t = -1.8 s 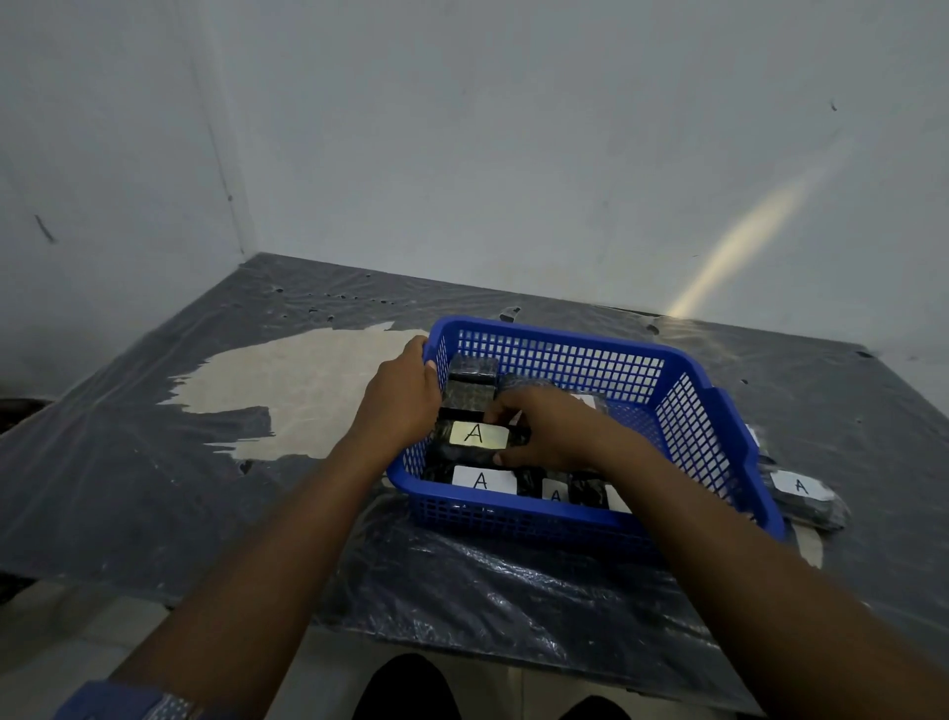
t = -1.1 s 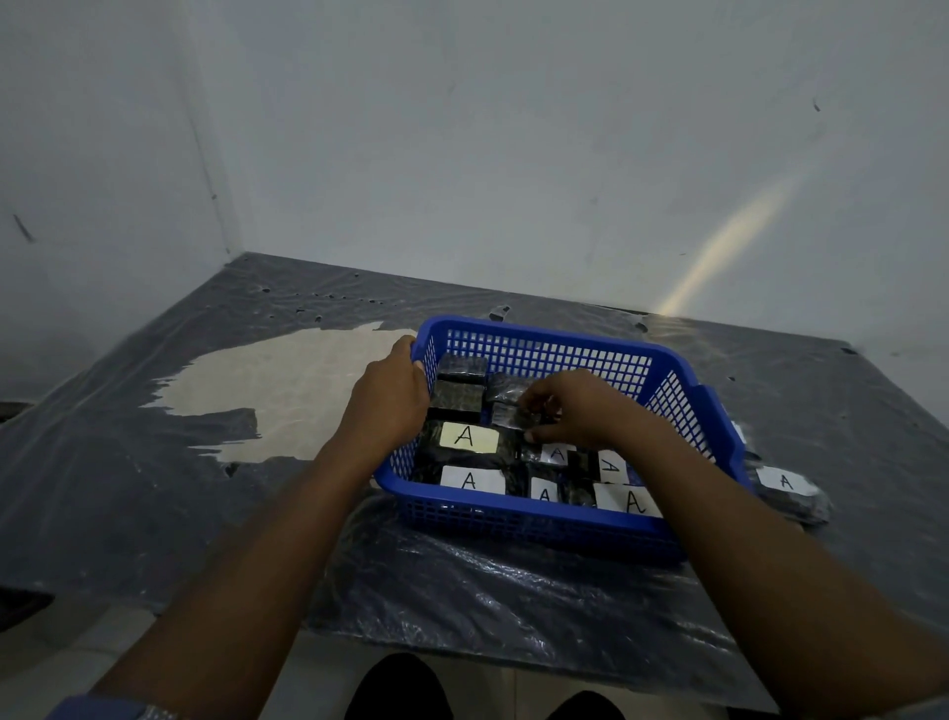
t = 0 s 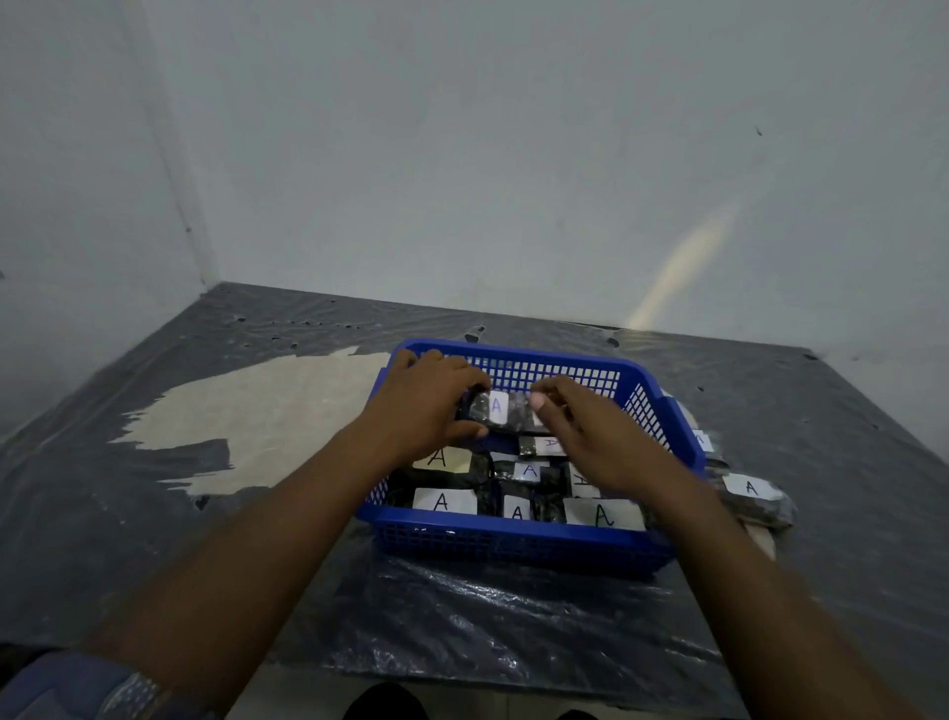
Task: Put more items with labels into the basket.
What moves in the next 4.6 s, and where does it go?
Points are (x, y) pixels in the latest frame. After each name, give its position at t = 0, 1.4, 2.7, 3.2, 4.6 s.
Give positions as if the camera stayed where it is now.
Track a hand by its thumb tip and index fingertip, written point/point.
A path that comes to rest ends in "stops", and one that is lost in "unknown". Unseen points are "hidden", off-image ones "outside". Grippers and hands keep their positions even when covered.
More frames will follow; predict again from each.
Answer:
small black packet with white A label: (501, 410) (496, 439) stops
small black packet with white A label: hidden (498, 411) (505, 382) (490, 373) hidden
left hand: (486, 429)/(488, 381) (476, 410)/(508, 389) (484, 349)/(497, 358) (458, 337)/(472, 349) (386, 359)/(390, 345)
right hand: (533, 398)/(526, 400) (502, 516)/(551, 524) (513, 484)/(536, 499) (508, 408)/(500, 359) (454, 392)/(455, 366)

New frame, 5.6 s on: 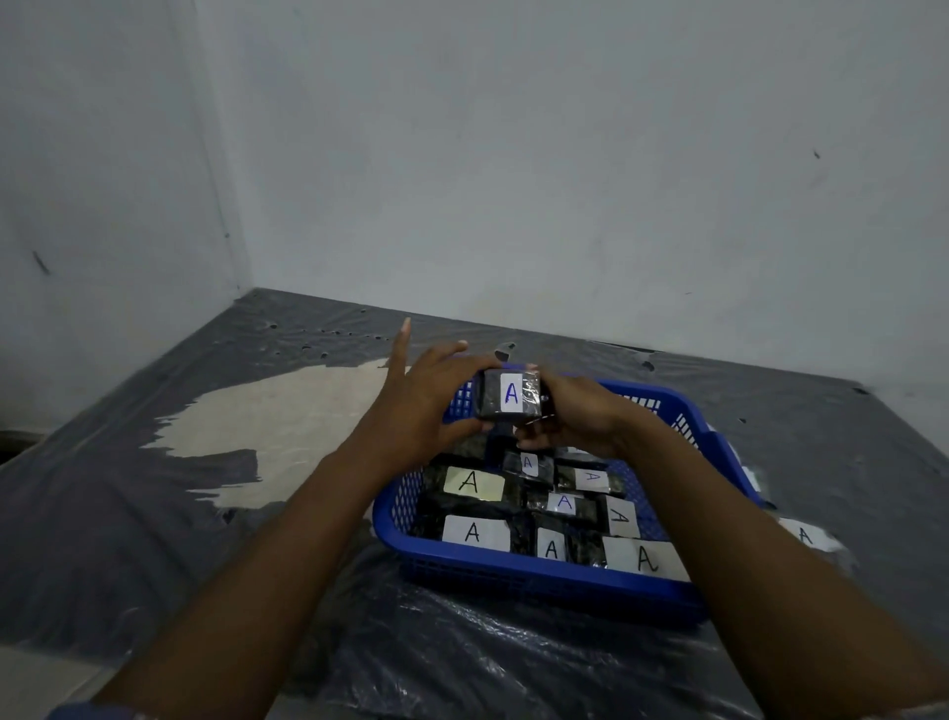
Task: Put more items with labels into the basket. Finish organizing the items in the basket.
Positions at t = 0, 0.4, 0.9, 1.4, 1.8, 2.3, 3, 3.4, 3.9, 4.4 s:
small black packet with white A label: (510, 393) (492, 374) (466, 403) stops
small black packet with white A label: (464, 445) (464, 445) (464, 445) (458, 441) (466, 413) (506, 407) (487, 425) (464, 442) stops
left hand: (489, 424)/(496, 355) (482, 401)/(471, 344) (423, 382)/(425, 377) (422, 381)/(422, 377) (423, 385)/(415, 368) (505, 370)/(499, 380) (422, 409)/(431, 393) (422, 411)/(424, 385) stops
right hand: (528, 365)/(506, 403) (500, 397)/(496, 353) (461, 418)/(470, 390) (469, 448)/(478, 423) (477, 415)/(477, 388) (470, 427)/(499, 346) (487, 448)/(496, 397) (460, 463)/(473, 420) (467, 447)/(483, 409) (533, 471)/(533, 453)

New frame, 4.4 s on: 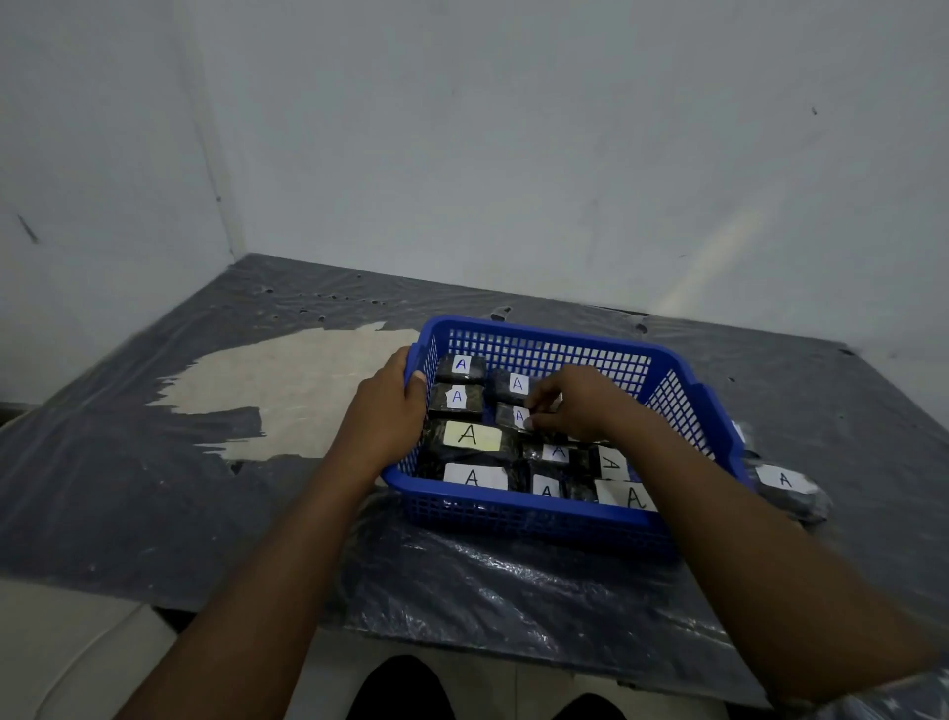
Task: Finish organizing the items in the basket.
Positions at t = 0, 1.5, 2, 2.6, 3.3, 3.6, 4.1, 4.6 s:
long plastic-wrapped packet with A label: (787, 488) (787, 488) (787, 488) (787, 488) (787, 488) (787, 488) (787, 488) (763, 483)
left hand: (420, 364)/(423, 345) (418, 367)/(414, 342) (419, 367)/(413, 343) (419, 365)/(415, 343) (418, 368)/(415, 343) (421, 368)/(415, 345) (446, 378)/(427, 333) (773, 503)/(742, 514)
right hand: (528, 423)/(529, 407) (621, 455)/(621, 446) (597, 454)/(618, 455) (604, 468)/(618, 423) (595, 460)/(607, 450) (595, 460)/(602, 447) (670, 417)/(676, 406) (772, 516)/(799, 463)

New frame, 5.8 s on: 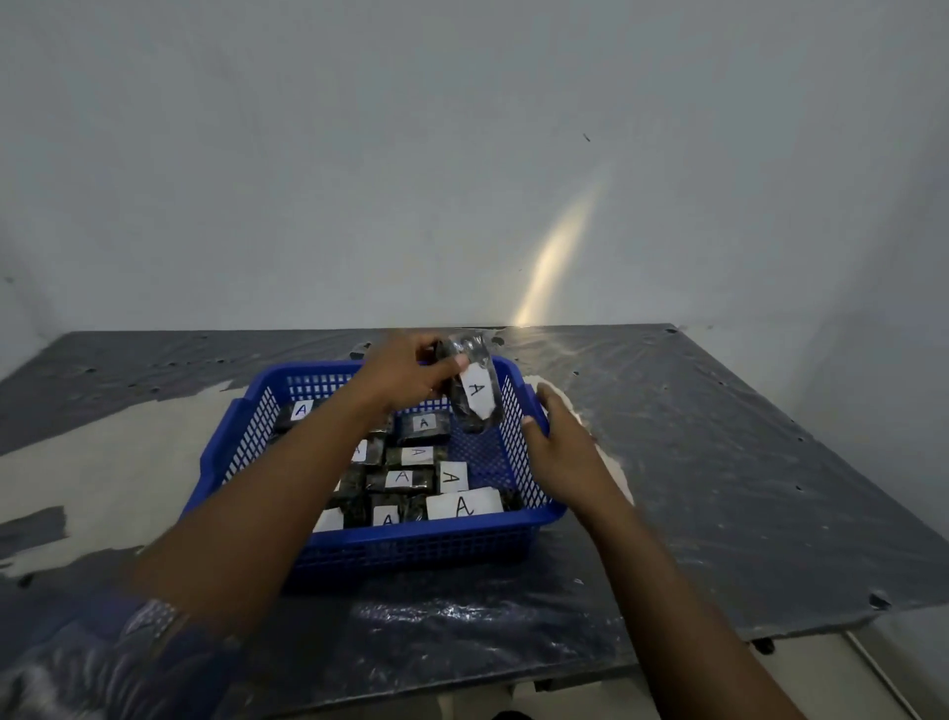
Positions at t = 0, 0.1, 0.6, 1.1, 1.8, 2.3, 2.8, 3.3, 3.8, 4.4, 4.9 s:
long plastic-wrapped packet with A label: (473, 384) (476, 405) (488, 430) (495, 458) (491, 456) stops
small black packet with white A label: (569, 423) (569, 423) (569, 423) (569, 423) (569, 423) (565, 424) (540, 362) (474, 382) (472, 410) (473, 414) (476, 416)
left hand: (467, 358)/(464, 351) (471, 376)/(466, 374) (482, 400)/(474, 405) (489, 423)/(484, 426) (543, 426)/(524, 452) (569, 467)/(538, 497) (503, 334)/(511, 355) (463, 369)/(454, 372) (464, 398)/(442, 399) (467, 401)/(460, 387) (478, 409)/(473, 395)
right hand: (526, 413)/(533, 378) (532, 424)/(536, 378) (534, 424)/(537, 379) (530, 423)/(536, 377) (566, 389)/(535, 401) (568, 437)/(572, 405) (539, 393)/(562, 329) (488, 421)/(510, 366) (483, 429)/(518, 369) (480, 432)/(517, 373) (481, 433)/(514, 376)

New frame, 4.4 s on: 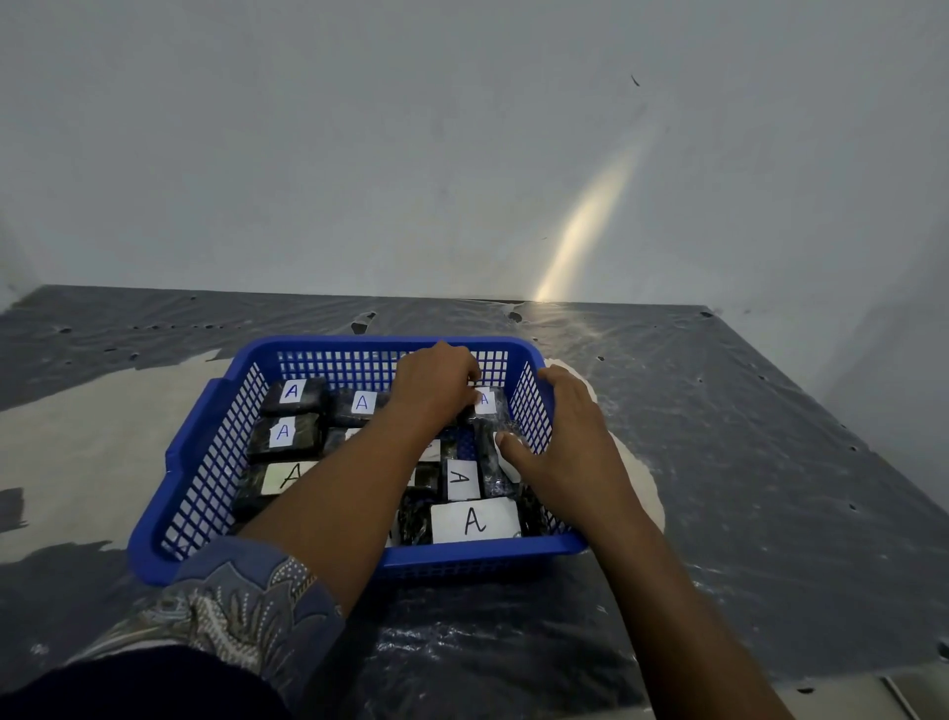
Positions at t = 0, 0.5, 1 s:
right hand: (497, 431)/(542, 363) (497, 432)/(538, 366) (533, 439)/(544, 365)

